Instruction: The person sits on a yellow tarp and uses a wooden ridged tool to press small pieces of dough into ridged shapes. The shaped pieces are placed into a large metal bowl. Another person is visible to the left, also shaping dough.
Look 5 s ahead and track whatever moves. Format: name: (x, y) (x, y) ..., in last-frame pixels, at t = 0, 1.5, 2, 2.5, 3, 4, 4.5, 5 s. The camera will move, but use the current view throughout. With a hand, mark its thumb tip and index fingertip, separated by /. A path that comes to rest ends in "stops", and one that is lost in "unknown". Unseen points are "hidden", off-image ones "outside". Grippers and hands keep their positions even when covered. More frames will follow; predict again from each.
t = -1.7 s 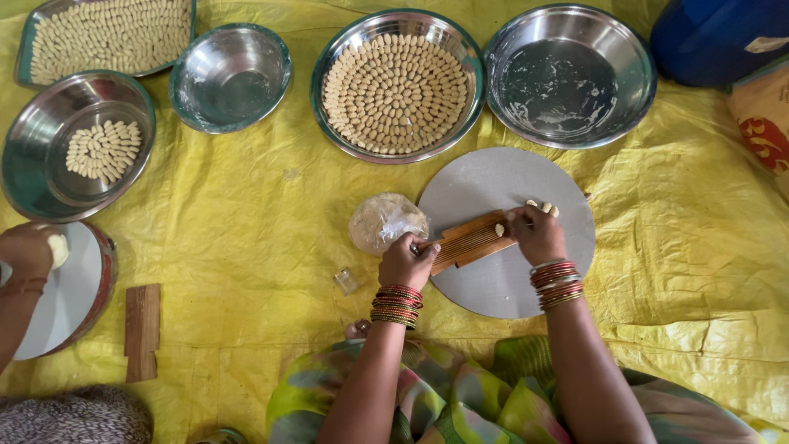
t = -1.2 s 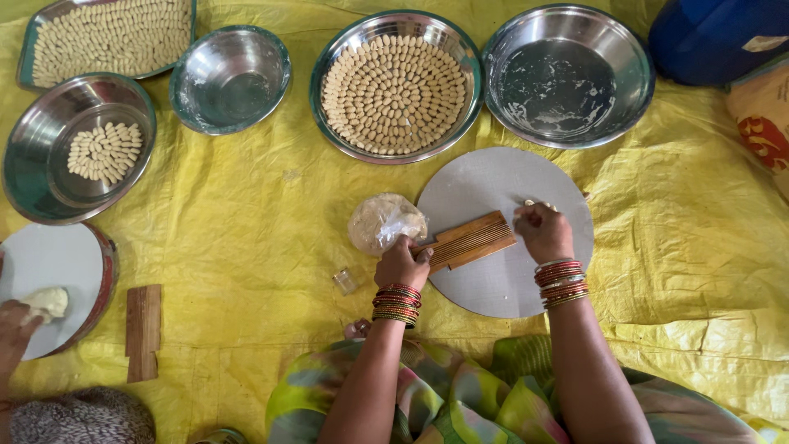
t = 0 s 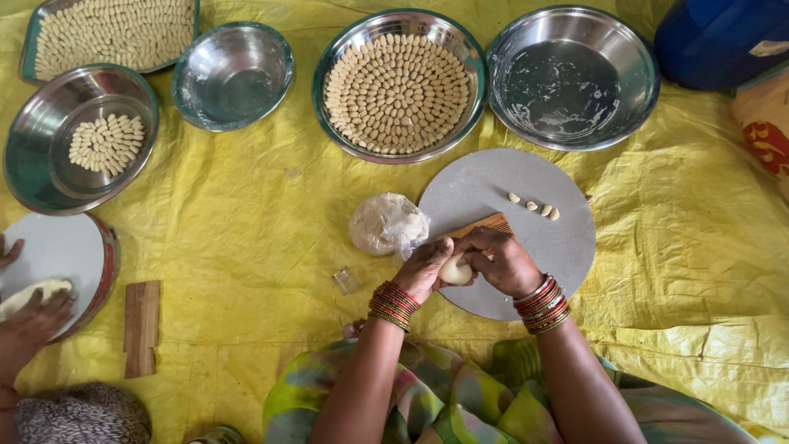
palm-sized dough lump: (455, 269) (434, 275) (450, 277) (450, 275) (447, 273) (430, 277) hidden hidden
small dough piece: hidden (521, 205) (491, 230) hidden hidden (509, 206) (504, 222) (501, 234)
left hand: (447, 240)/(467, 245) (436, 254)/(438, 260) (460, 240)/(465, 252) (458, 249)/(463, 250) (458, 247)/(459, 252) (431, 246)/(435, 248) (437, 261)/(413, 245) (444, 254)/(418, 245)
right hand: (465, 258)/(456, 247) (524, 209)/(519, 205) (491, 230)/(489, 224) (468, 245)/(462, 235) (468, 254)/(469, 241) (521, 209)/(514, 201) (516, 211)/(512, 209) (503, 232)/(500, 228)

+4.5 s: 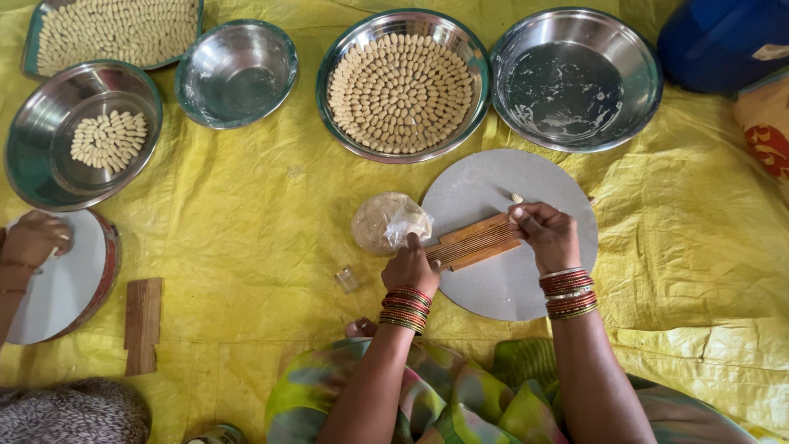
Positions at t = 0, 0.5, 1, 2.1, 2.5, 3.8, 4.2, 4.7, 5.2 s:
small dough piece: (505, 223) (501, 235) hidden hidden hidden (490, 239) (492, 239) (492, 229) (506, 219)
left hand: (437, 261)/(413, 245) (445, 254)/(419, 245) (439, 255)/(419, 260) (444, 242)/(427, 256) (441, 246)/(425, 259) (438, 249)/(421, 261) (439, 250)/(424, 260) (440, 252)/(420, 261) (439, 252)/(418, 249)
right hand: (518, 212)/(513, 210) (503, 233)/(500, 229) (525, 228)/(525, 222) (481, 235)/(480, 227) (475, 239)/(478, 231) (495, 239)/(499, 237) (498, 238)/(502, 238) (494, 231)/(498, 225) (508, 236)/(512, 227)

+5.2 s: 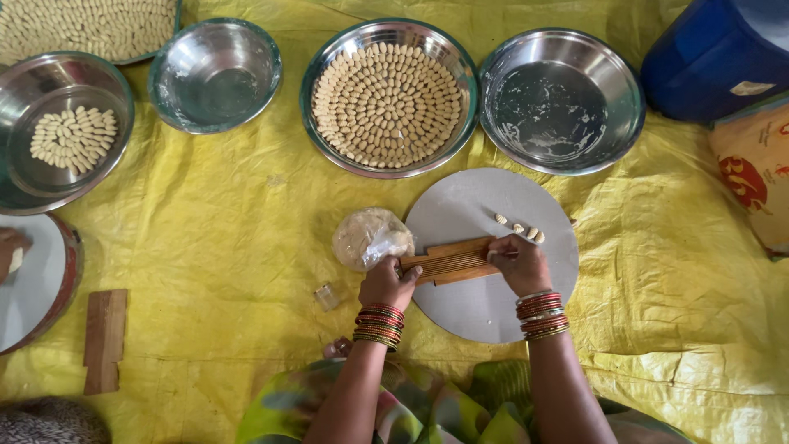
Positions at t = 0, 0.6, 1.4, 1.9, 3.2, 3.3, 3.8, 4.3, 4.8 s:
palm-sized dough lump: hidden (417, 281) (440, 283) (439, 285) hidden hidden hidden hidden (403, 268)
small dough piece: (491, 239) (510, 228) stops
small dough piece: hidden hidden hidden hidden (506, 244) (507, 243) (484, 253) (489, 253) (483, 255)
left hand: (421, 268)/(400, 264) (402, 238)/(420, 246) (450, 268)/(462, 260) (459, 274)/(455, 241) (419, 273)/(395, 259) (422, 277)/(392, 255) (421, 275)/(399, 261) (419, 270)/(397, 266) (430, 259)/(417, 276)
right hand: (491, 254)/(495, 245) (434, 287)/(430, 256) (463, 275)/(454, 263) (478, 268)/(467, 259) (510, 242)/(507, 236) (507, 240)/(503, 240) (486, 250)/(486, 257) (489, 248)/(488, 255) (489, 249)/(484, 247)

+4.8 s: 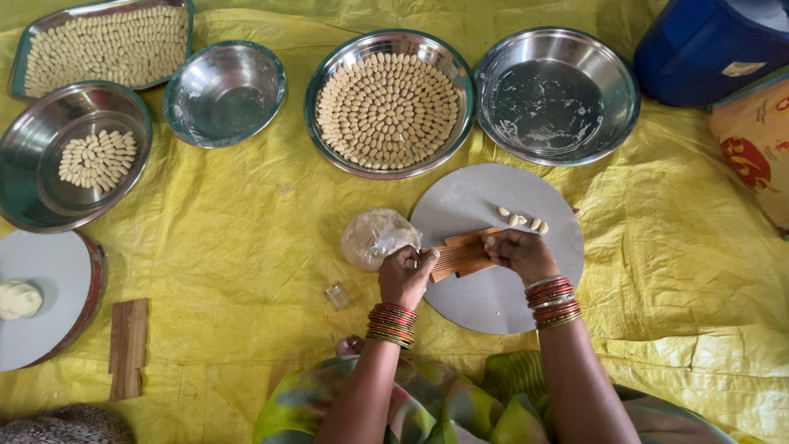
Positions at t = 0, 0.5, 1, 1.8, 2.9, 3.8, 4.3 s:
palm-sized dough lump: (411, 263) (412, 263) (409, 263) (408, 261) hidden hidden (461, 309)
small dough piece: (488, 247) (481, 249) (474, 251) (485, 247) hidden (528, 231) (528, 231)
left hand: (436, 253)/(424, 270) (437, 253)/(424, 269) (433, 251)/(422, 266) (432, 251)/(421, 264) (421, 258)/(408, 264) (409, 241)/(440, 247) (463, 276)/(476, 290)
right hand: (494, 241)/(489, 240) (473, 253)/(473, 247) (479, 251)/(479, 246) (492, 246)/(491, 243) (477, 246)/(487, 235) (435, 299)/(427, 271) (477, 291)/(471, 283)

